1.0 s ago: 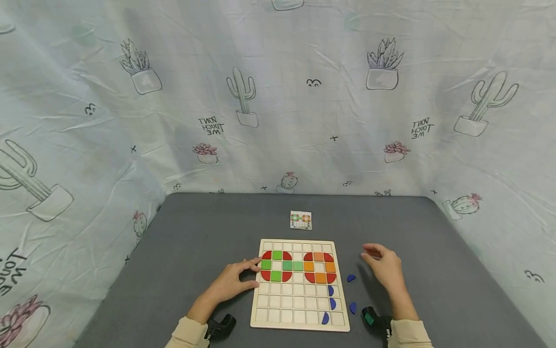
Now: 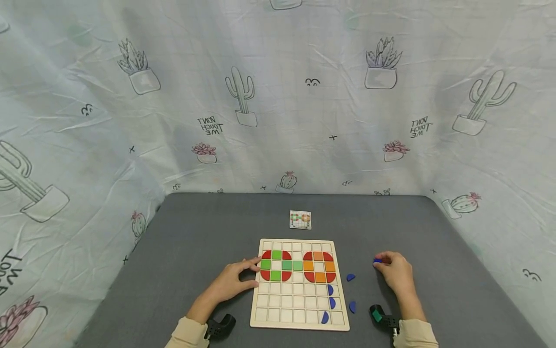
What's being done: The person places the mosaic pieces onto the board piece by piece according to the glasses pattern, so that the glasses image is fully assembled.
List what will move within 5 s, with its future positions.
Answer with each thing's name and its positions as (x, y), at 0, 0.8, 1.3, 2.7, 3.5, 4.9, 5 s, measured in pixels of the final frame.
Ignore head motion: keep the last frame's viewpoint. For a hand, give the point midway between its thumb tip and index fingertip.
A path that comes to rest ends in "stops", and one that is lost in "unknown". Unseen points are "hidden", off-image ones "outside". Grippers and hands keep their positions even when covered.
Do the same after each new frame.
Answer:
blue semicircle mosaic piece: (378, 261) (331, 260) (295, 274) (265, 288) stops
right hand: (375, 263) (329, 259) (292, 274) (261, 288) (311, 265) (350, 281) (350, 279)

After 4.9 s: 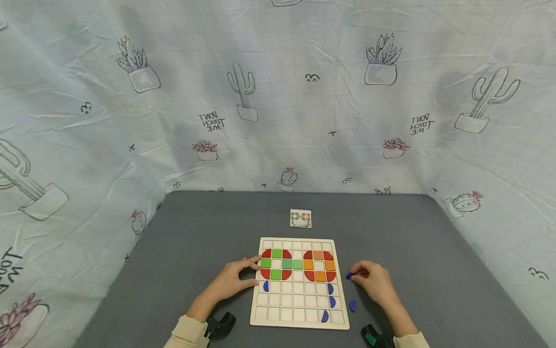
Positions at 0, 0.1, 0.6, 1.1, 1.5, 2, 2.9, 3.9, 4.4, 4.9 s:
blue semicircle mosaic piece: (349, 276) (348, 274) (341, 272) (307, 277) (275, 290) (265, 297) stops
right hand: (351, 278) (351, 277) (340, 273) (304, 275) (271, 288) (259, 295) (260, 296) (336, 297) (349, 304) (349, 308)

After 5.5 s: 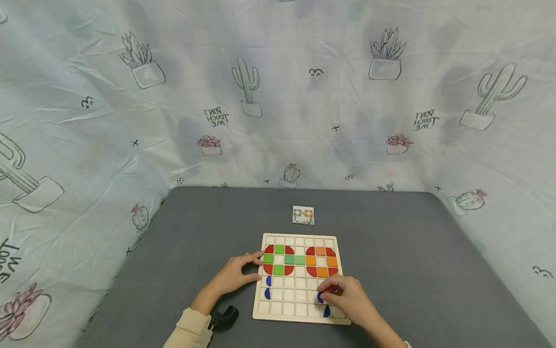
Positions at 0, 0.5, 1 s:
blue semicircle mosaic piece: (320, 298) (280, 306) (276, 309)
right hand: (316, 298) (273, 305) (268, 309)

